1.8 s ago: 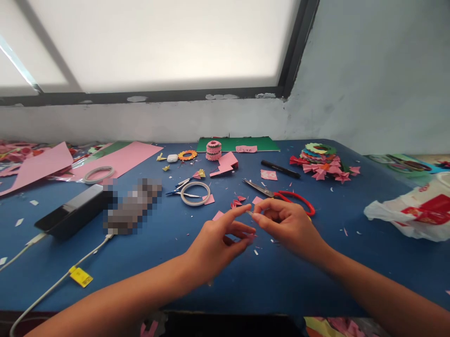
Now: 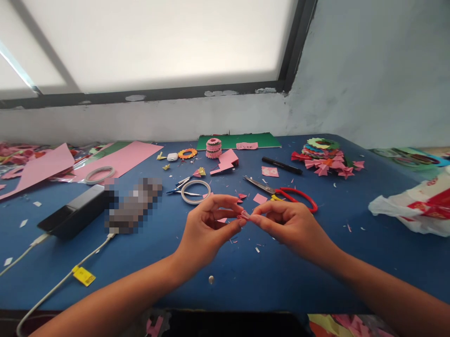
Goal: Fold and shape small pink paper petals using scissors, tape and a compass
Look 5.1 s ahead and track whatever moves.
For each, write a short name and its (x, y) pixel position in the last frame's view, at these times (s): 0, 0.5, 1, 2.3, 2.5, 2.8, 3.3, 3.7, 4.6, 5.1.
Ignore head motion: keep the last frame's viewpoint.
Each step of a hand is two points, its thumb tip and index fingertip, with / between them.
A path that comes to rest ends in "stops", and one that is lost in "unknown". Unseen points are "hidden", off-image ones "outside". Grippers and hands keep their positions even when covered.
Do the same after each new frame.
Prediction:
folded pink paper petal: (244, 216) (245, 216) (247, 217) (249, 221) (250, 221) (249, 221) (248, 216) (247, 224) (240, 229) (235, 220)
scissors with red and yellow handles: (281, 195) (281, 195) (281, 195) (281, 195) (281, 195) (281, 195) (281, 195) (281, 195) (277, 196) (291, 185)
left hand: (248, 222)/(239, 204) (248, 222)/(239, 204) (249, 223)/(241, 205) (251, 226)/(243, 213) (250, 228)/(245, 217) (251, 227)/(243, 217) (252, 224)/(241, 211) (243, 226)/(250, 223) (233, 231)/(251, 233) (234, 230)/(240, 222)
right hand: (249, 218)/(251, 223) (249, 220)/(252, 224) (248, 221)/(253, 224) (251, 220)/(264, 230) (249, 222)/(267, 230) (249, 222)/(274, 220) (253, 220)/(254, 226) (254, 227)/(249, 229) (280, 201)/(284, 198) (292, 195)/(302, 181)

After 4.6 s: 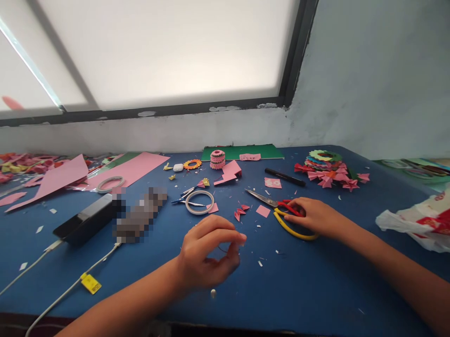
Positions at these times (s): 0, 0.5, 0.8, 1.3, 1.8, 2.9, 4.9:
scissors with red and yellow handles: (281, 208) (293, 197) (307, 219) (304, 228) (302, 229) stops
left hand: (236, 242)/(252, 244) (237, 241)/(241, 234) (233, 239)/(241, 240) (229, 238)/(236, 238) (232, 239)/(230, 247) (232, 241)/(227, 256) (230, 240)/(226, 254)
right hand: (284, 213)/(288, 211) (295, 208)/(304, 194) (304, 217)/(320, 213) (303, 220)/(321, 224) (307, 216)/(321, 226) (302, 223)/(317, 227) (308, 216)/(320, 228)

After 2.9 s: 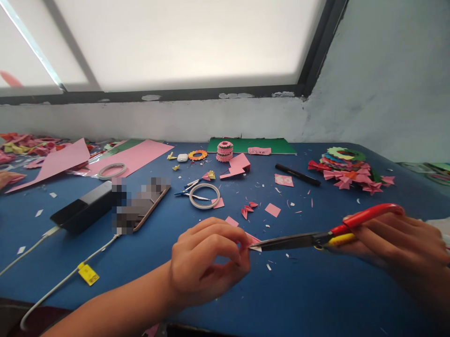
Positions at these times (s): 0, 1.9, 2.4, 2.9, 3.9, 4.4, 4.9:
folded pink paper petal: (254, 242) (251, 239) (253, 242) (255, 246) (234, 244) stops
scissors with red and yellow handles: (328, 238) (326, 236) (326, 238) (316, 234) (299, 226) (298, 201) (303, 200)
left hand: (247, 248)/(242, 268) (243, 245)/(240, 264) (246, 249)/(243, 266) (247, 251)/(246, 265) (240, 221)/(245, 223) (231, 197)/(230, 203) (237, 189)/(237, 183)
right hand: (324, 229)/(345, 235) (334, 221)/(349, 237) (325, 221)/(348, 233) unknown

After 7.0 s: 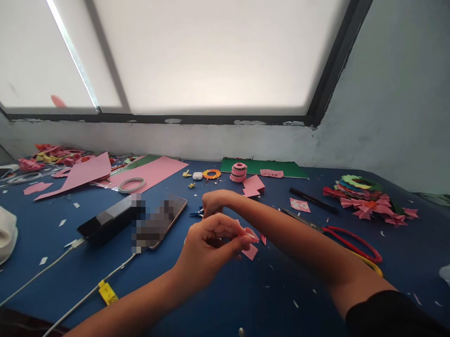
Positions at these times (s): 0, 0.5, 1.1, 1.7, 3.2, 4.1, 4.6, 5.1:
folded pink paper petal: (250, 237) (251, 246) (262, 251) (264, 254) (266, 254) (267, 256) (268, 257) (271, 262)
blue and silver drawing compass with pen: (200, 213) (254, 170) (360, 258) (367, 265) (372, 274) (376, 277) (373, 278) (370, 280)
left hand: (252, 240)/(245, 238) (258, 253)/(251, 240) (268, 257)/(266, 245) (270, 259)/(268, 246) (271, 261)/(270, 249) (272, 262)/(272, 248) (275, 265)/(273, 251) (277, 271)/(274, 255)
right hand: (193, 208)/(197, 208) (244, 182)/(240, 184) (306, 262)/(324, 280) (306, 266)/(324, 281) (308, 275)/(330, 290) (312, 279)/(339, 292) (307, 282)/(338, 292) (308, 282)/(332, 291)

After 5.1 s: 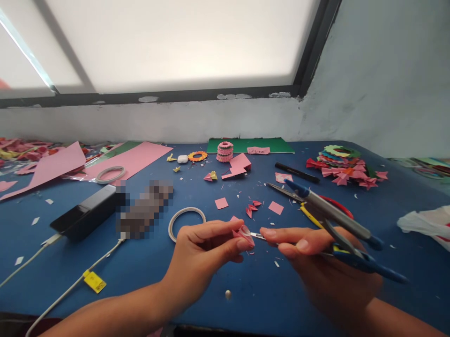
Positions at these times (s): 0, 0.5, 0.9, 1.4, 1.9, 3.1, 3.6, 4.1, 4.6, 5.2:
folded pink paper petal: (245, 234) (244, 233) (247, 236) (247, 239) (252, 244) (251, 241) (249, 238) (248, 238) (249, 243) (253, 251)
blue and silver drawing compass with pen: (333, 239) (262, 213) (270, 242) (270, 242) (270, 242) (270, 242) (270, 242) (269, 233) (308, 191) (320, 219)
left hand: (250, 242)/(248, 228) (248, 237)/(249, 226) (253, 240)/(255, 230) (254, 243)/(254, 230) (259, 250)/(260, 238) (258, 245)/(258, 232) (255, 242)/(255, 231) (254, 240)/(255, 229) (258, 246)/(256, 235) (262, 255)/(266, 253)
right hand: (279, 248)/(298, 253) (267, 227)/(263, 228) (264, 228)/(261, 228) (261, 245)/(252, 245) (262, 240)/(259, 245) (273, 215)/(269, 219) (261, 233)/(276, 242) (274, 242)/(280, 251) (289, 206)/(294, 217) (285, 240)/(281, 238)

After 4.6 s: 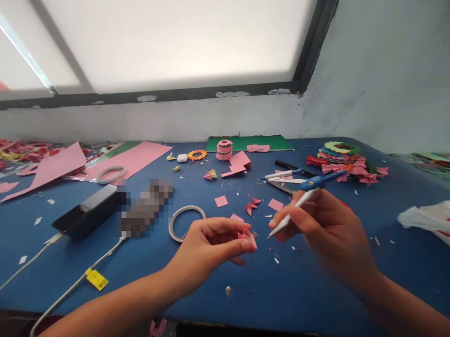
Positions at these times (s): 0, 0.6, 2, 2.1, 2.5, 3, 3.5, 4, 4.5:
blue and silver drawing compass with pen: (304, 187) (315, 214) (303, 239) (311, 234) (307, 225) (311, 220) (309, 238) (307, 220) (312, 224)
left hand: (255, 243)/(254, 231) (259, 251)/(264, 249) (259, 252)/(262, 241) (257, 248)/(260, 238) (258, 249)/(259, 238) (256, 247)/(258, 241) (255, 247)/(257, 231) (257, 250)/(259, 239) (260, 254)/(260, 240)
right hand: (286, 203)/(291, 213) (282, 236)/(278, 235) (274, 252)/(270, 254) (277, 251)/(275, 252) (278, 238)/(275, 239) (280, 239)/(283, 233) (276, 246)/(273, 255) (279, 238)/(276, 239) (280, 246)/(277, 245)

